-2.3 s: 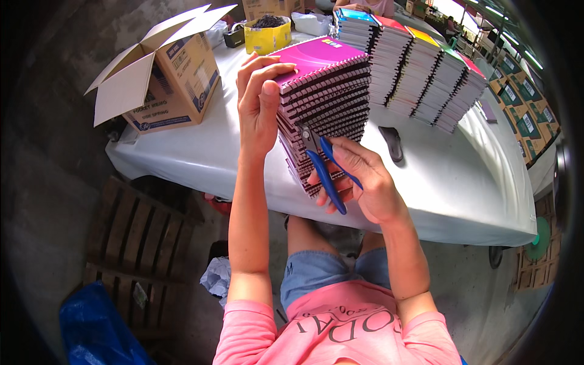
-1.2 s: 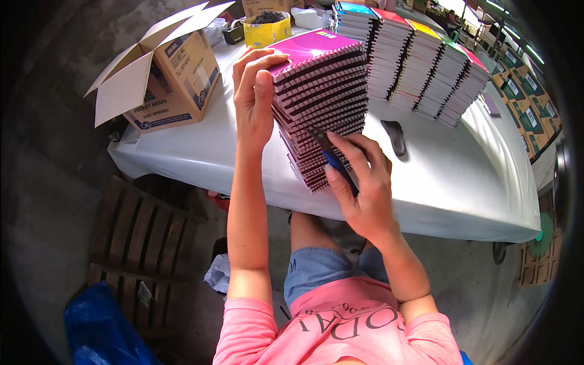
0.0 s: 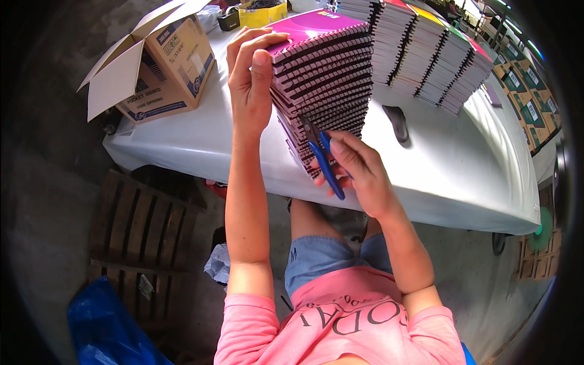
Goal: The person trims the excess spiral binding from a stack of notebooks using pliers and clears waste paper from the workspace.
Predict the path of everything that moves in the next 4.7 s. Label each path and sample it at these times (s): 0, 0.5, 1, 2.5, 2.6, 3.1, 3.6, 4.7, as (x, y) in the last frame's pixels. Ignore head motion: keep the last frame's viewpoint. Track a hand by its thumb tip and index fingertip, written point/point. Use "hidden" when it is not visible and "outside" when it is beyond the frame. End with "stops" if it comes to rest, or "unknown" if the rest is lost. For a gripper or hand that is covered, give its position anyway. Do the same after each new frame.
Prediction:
blue-handled cutting pliers: (319, 150) (318, 153) (323, 154) (320, 161) (320, 168) (320, 165) (322, 169) (316, 169)
left hand: (262, 50)/(280, 39) (260, 49)/(281, 38) (256, 48)/(280, 38) (239, 47)/(267, 31) stops
right hand: (326, 153)/(318, 141) (315, 161)/(317, 138) (325, 164)/(329, 136) (321, 169)/(321, 150) (324, 166)/(318, 157) (321, 173)/(323, 152) (321, 178)/(327, 154) (318, 177)/(316, 170)

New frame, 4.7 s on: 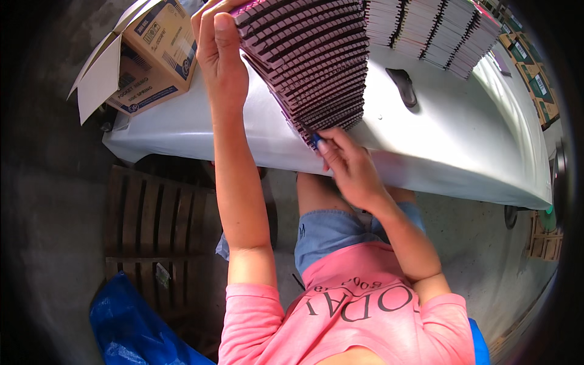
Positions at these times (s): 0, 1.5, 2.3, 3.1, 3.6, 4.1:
blue-handled cutting pliers: (317, 141) (322, 151) (325, 151) (328, 157) (334, 157) (326, 165)
left hand: (207, 20)/outside (225, 13)/outside stops
right hand: (319, 149)/(317, 141) (319, 155)/(321, 134) (325, 158)/(325, 136) (325, 162)/(326, 139) (331, 164)/(333, 143) (329, 155)/(322, 153)

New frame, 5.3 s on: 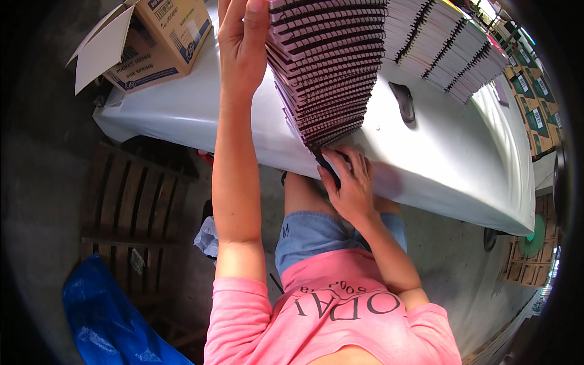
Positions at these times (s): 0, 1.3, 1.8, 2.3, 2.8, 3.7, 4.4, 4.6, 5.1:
blue-handled cutting pliers: (325, 163) (328, 168) (325, 169) (327, 171) (396, 154) (439, 151) stops
stack of magenta spiral notebooks: (326, 60) (326, 62) (326, 62) (327, 63) (325, 53) (328, 70) (345, 67) (351, 66) (336, 64)
left hand: outside outside outside outside (166, 33)/outside (280, 119)/(294, 112) (313, 138)/(263, 99) (304, 125)/(288, 87) (301, 132)/(287, 123)
right hand: (323, 169)/(327, 150) (328, 176)/(333, 160) (329, 171)/(327, 165) (328, 179)/(329, 165) (393, 161)/(399, 147) (359, 105)/(342, 106) (379, 103)/(367, 90) (338, 155)/(362, 106) (349, 146)/(342, 111)

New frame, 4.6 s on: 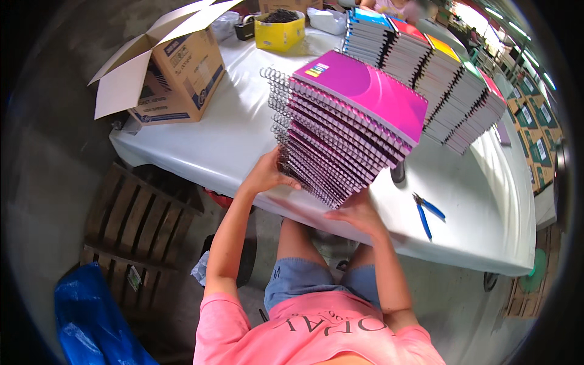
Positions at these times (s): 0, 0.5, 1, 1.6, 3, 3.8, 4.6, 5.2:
stack of magenta spiral notebooks: (345, 128) (330, 126) (339, 130) (333, 130) (313, 129) (322, 137) (322, 132) (325, 131)
left hand: (298, 184)/(287, 145) (294, 190)/(282, 180) (304, 212)/(266, 165) (262, 120)/(276, 112) (278, 122)/(294, 120) (282, 142)/(301, 142) (282, 153)/(287, 144) (288, 151)/(296, 144)
right hand: (326, 214)/(354, 167) (337, 205)/(335, 171) (369, 196)/(382, 137) (397, 139)/(373, 103) (307, 203)/(367, 174) (303, 209)/(355, 172) (304, 215)/(345, 177) (306, 217)/(302, 205)

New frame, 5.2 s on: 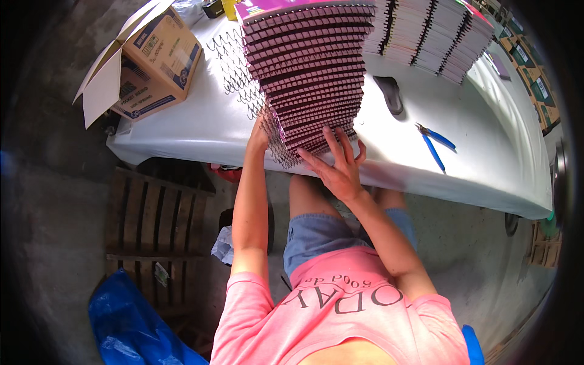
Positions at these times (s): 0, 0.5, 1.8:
blue-handled cutting pliers: (431, 140) (431, 140) (330, 171)
stack of magenta spiral notebooks: (308, 75) (320, 74) (325, 72)
left hand: (277, 104)/(284, 97) (284, 102)/(289, 93) (302, 168)/(276, 159)
right hand: (309, 167)/(300, 152) (310, 154)/(309, 138) (332, 182)/(332, 155)

